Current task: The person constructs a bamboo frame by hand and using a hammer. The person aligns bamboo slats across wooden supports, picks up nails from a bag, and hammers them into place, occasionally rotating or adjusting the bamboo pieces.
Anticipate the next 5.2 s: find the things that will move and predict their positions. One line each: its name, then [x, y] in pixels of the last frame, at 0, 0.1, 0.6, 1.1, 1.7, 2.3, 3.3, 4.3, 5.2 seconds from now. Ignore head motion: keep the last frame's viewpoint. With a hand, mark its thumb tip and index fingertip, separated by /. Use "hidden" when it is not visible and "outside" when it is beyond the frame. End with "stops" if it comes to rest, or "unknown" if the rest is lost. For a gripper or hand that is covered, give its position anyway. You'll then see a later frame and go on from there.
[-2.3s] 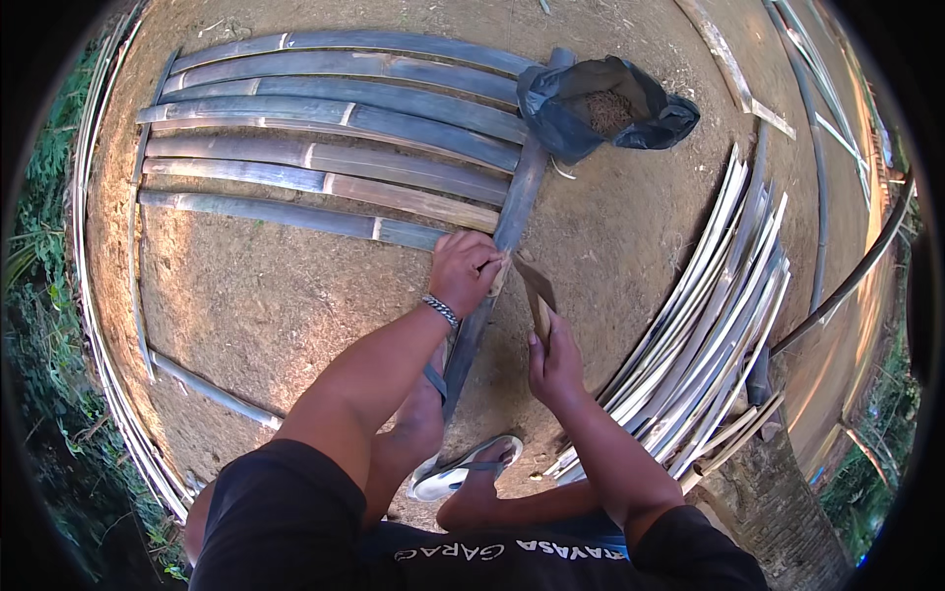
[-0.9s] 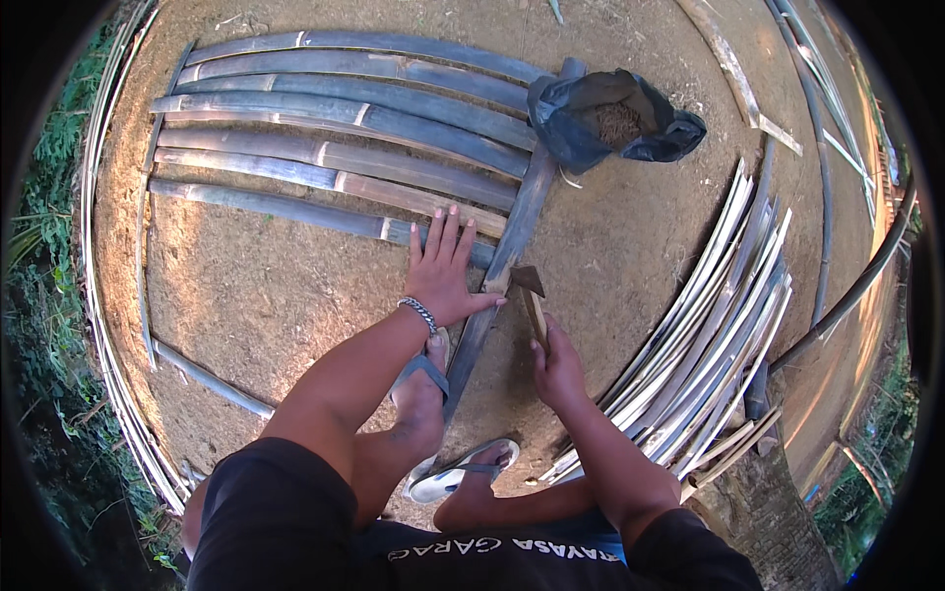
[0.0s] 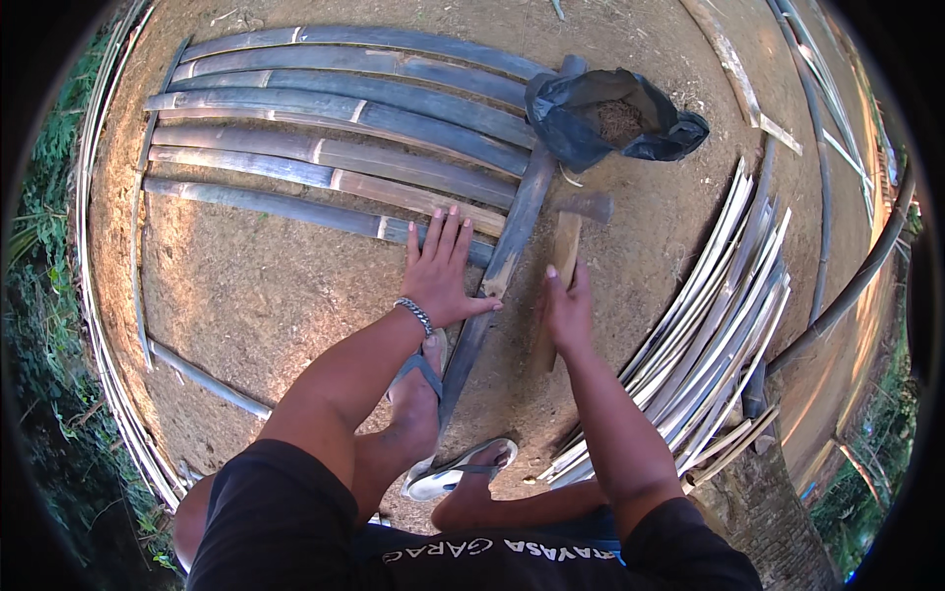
wooden-handled hatchet hammer: [565, 248] [574, 238] [561, 219] [558, 219] [566, 272] [536, 301] [600, 322] [547, 291] [580, 297]
right hand: [548, 271]/[558, 257] [547, 250]/[562, 243] [514, 231]/[549, 226] [511, 235]/[544, 230] [556, 301]/[570, 275] [545, 334]/[552, 306] [554, 330]/[568, 296] [546, 327]/[554, 302] [568, 323]/[579, 306]

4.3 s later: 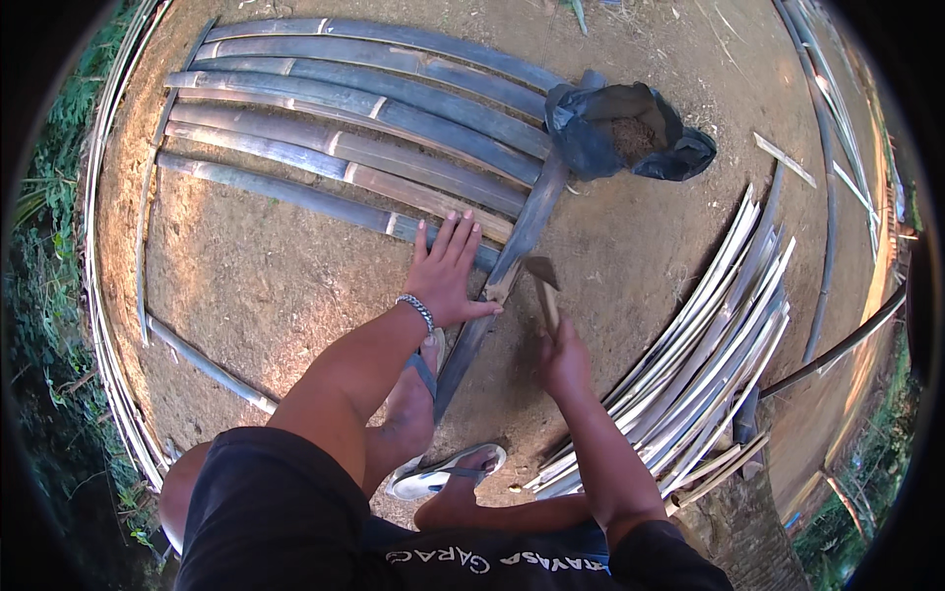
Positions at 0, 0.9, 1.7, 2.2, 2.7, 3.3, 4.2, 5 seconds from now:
wooden-handled hatchet hammer: [548, 300] [580, 308] [574, 321] stops
black plastic bag of nails: [625, 133] [625, 133] [625, 133] [625, 133] [619, 140] [616, 141] [622, 225] [621, 225]
right hand: [544, 335]/[553, 311] [566, 333]/[578, 317] [554, 317]/[577, 319] [609, 226]/[615, 232] [618, 157]/[625, 152] [634, 150]/[639, 139] [604, 313]/[618, 279] [528, 387]/[537, 359]

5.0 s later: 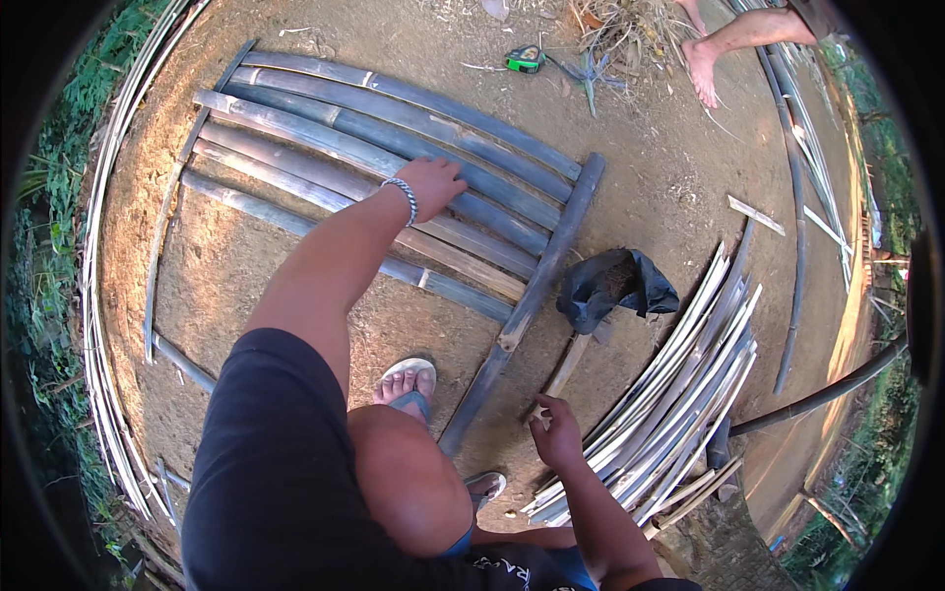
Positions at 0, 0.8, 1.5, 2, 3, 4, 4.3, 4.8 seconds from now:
blue-grey bamboo slat: [369, 158] [302, 302] [317, 282] [316, 278] [314, 265] [320, 255] stops
left hand: [434, 199]/[458, 185] [397, 374]/[431, 351] [415, 353]/[451, 336] [419, 347]/[454, 331] [419, 339]/[454, 324] [406, 312]/[428, 292] [406, 314]/[425, 292] [423, 323]/[437, 301]
right hand: [530, 421]/[538, 397] [508, 400]/[517, 375] [505, 376]/[510, 364] [493, 379]/[508, 361] [494, 372]/[509, 354] [479, 364]/[522, 347] [480, 370]/[518, 353] [478, 376]/[515, 355]

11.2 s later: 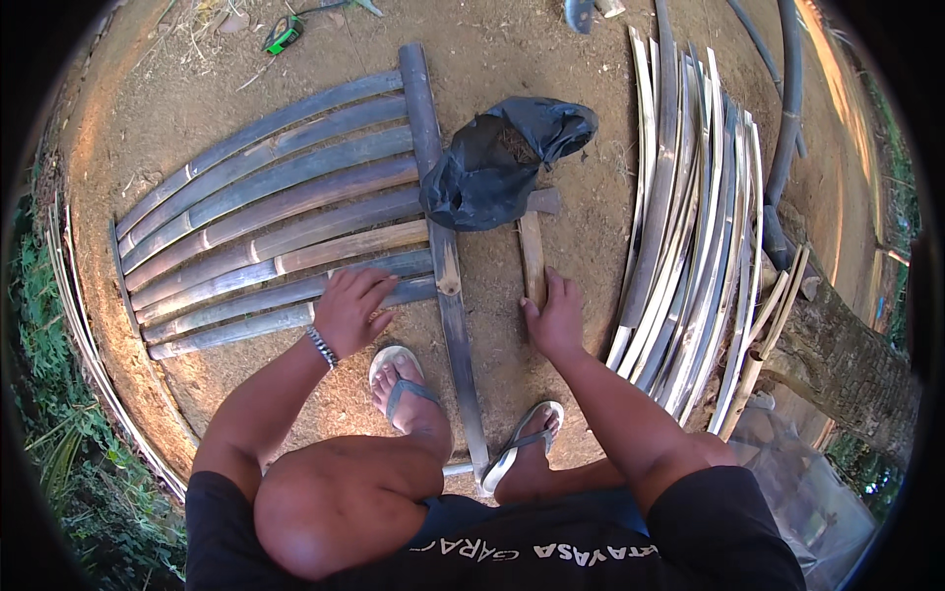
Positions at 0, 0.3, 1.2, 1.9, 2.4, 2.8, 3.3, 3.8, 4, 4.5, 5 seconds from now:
small metal nail: hidden hidden hidden hidden hidden [499, 270] [453, 280] stops
left hand: [388, 319]/[394, 277] [437, 301]/[440, 231] [447, 309]/[424, 226] unknown
right hand: [524, 302]/[546, 269] [530, 297]/[552, 268] [507, 152]/[494, 121] [536, 161]/[551, 148] [569, 170]/[570, 160] [495, 277]/[496, 268] [457, 281]/[458, 278] stops

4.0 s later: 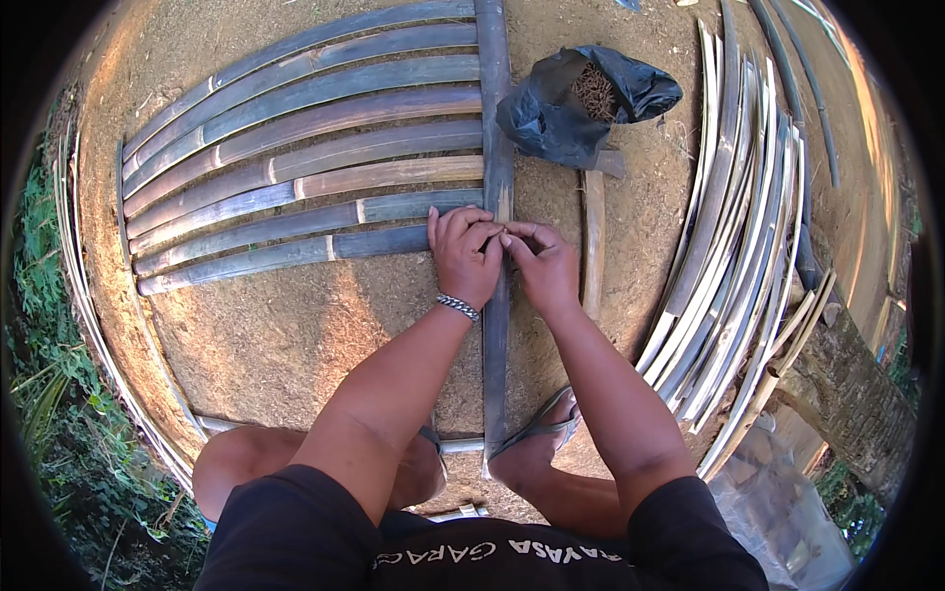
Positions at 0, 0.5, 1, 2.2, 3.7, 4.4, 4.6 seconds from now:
wooden-handled hatchet hammer: [595, 225] [595, 225] [595, 225] [597, 227] [545, 267] [541, 257] [541, 255]
left hand: [498, 235]/[497, 231] [497, 246]/[477, 214] [500, 240]/[488, 219] [502, 233]/[496, 234] [498, 237]/[494, 235] [497, 249]/[460, 188] [502, 255]/[468, 174]
right hand: [505, 238]/[506, 230] [506, 235]/[505, 232] [509, 236]/[508, 233] [584, 277]/[608, 257] [569, 326]/[573, 297] [561, 314]/[566, 285] [559, 314]/[567, 284]

